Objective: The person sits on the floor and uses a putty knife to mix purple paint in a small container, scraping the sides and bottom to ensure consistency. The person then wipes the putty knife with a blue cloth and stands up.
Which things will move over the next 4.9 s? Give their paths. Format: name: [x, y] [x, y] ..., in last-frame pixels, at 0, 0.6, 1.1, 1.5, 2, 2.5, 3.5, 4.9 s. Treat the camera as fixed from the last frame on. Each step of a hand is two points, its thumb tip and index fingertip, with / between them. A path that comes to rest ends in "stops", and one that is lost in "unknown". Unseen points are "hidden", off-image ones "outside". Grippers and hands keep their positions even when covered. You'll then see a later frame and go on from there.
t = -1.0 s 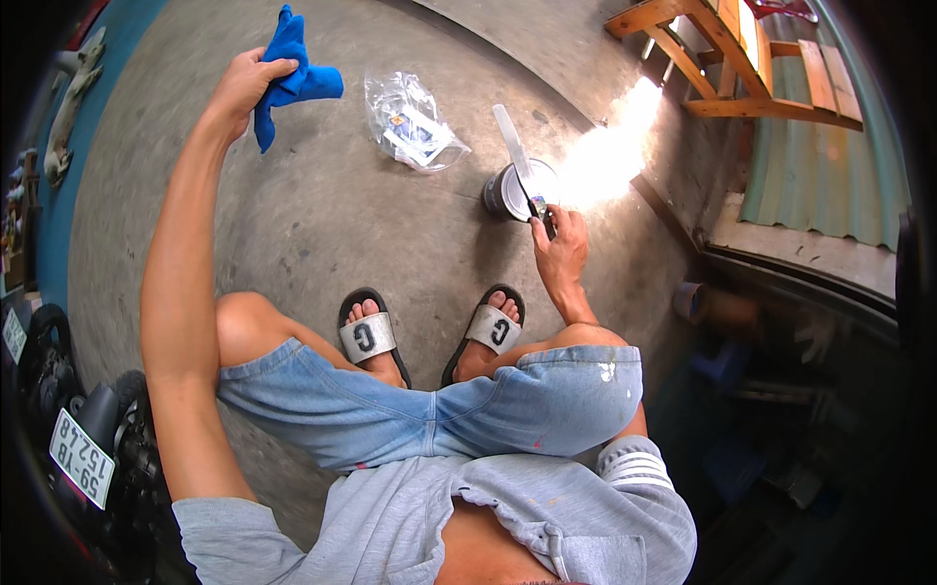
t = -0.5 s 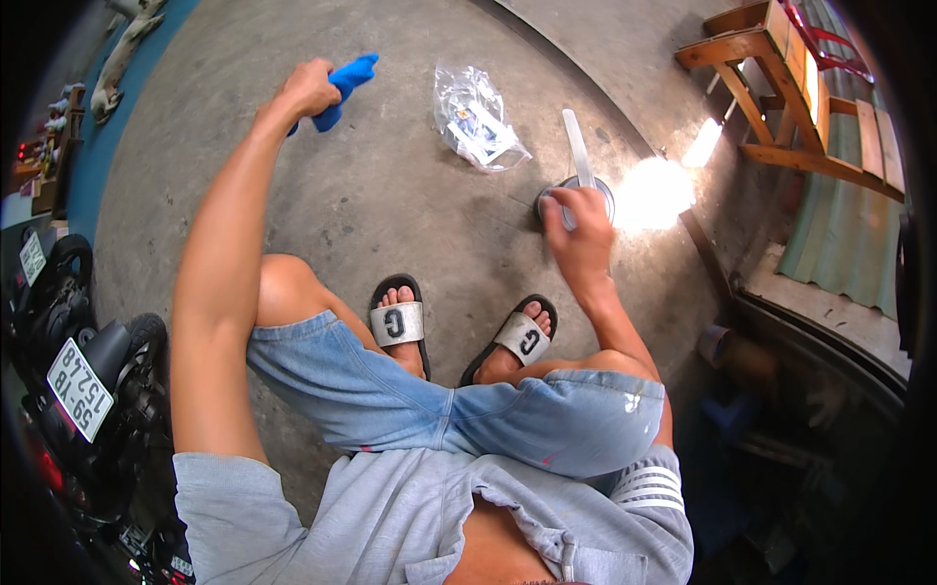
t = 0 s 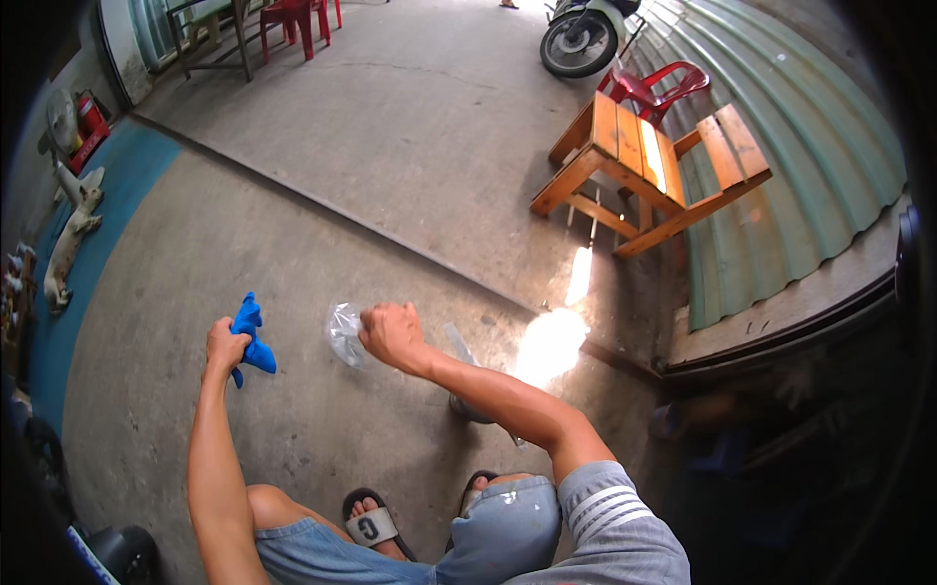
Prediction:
blue cloth: [252, 336] [247, 577] hidden [82, 341] [148, 249] outside outside outside
clear plastic bag: [348, 335] [649, 280] [753, 476] [640, 348] [590, 93] [550, 88] outside [591, 6]
left hand: [246, 335]/[238, 331] [244, 575]/[234, 568] unknown
right hand: [370, 336]/[372, 330] [667, 287]/[669, 269] [787, 443]/[773, 440] [660, 356]/[661, 355] [616, 96]/[612, 101] [567, 88]/[575, 100] outside [596, 6]/[597, 9]

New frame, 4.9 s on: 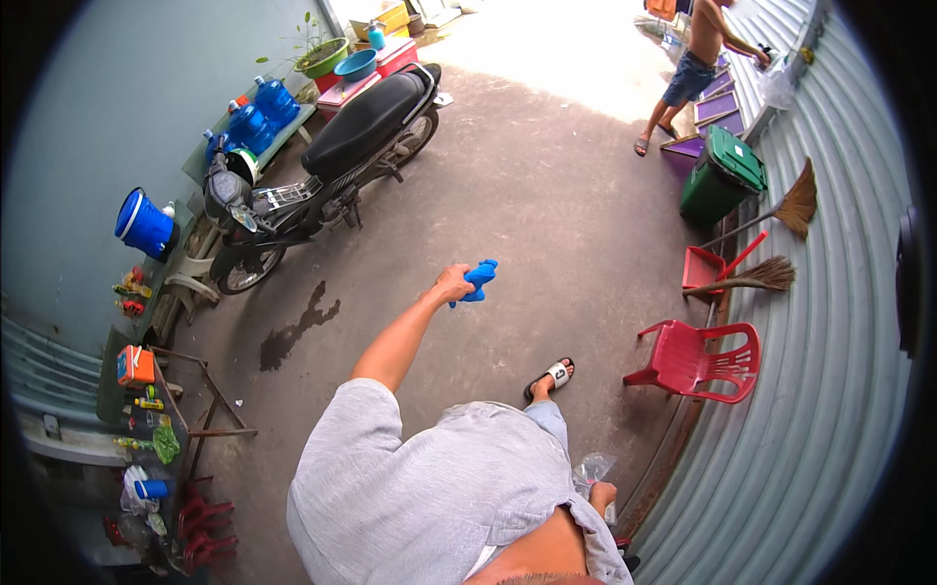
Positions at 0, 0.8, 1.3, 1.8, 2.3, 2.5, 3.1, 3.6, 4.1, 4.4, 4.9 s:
blue cloth: [476, 279] [585, 215] [704, 175] [711, 186] [753, 162] [763, 165] [716, 171] [707, 175] [699, 300] [643, 397] [454, 494]
clear plastic bag: [593, 472] [707, 340] [713, 299] [730, 238] [715, 176] [723, 162] hidden hidden hidden hidden hidden
green trash bin lid: [736, 159] [736, 159] [736, 159] [736, 163] [759, 141] [764, 137] [745, 160] [742, 163] hidden hidden hidden
left hand: [470, 291]/[468, 281] [583, 215]/[576, 211] [702, 171]/[700, 169] [714, 185]/[712, 187] [760, 164]/[757, 167] [772, 167]/[767, 170] [722, 173]/[718, 174] [705, 184]/[706, 187] [697, 302]/[697, 309] [638, 395]/[638, 398] [462, 490]/[465, 497]
right hand: [602, 483]/[602, 485] [715, 345]/[712, 345] [720, 303]/[717, 305] [730, 241]/[731, 244] [719, 183]/[718, 184] [730, 170]/[726, 175] [639, 254]/[633, 253] [622, 246]/[615, 246] [530, 281]/[529, 280] [525, 260]/[528, 255] [456, 344]/[465, 344]

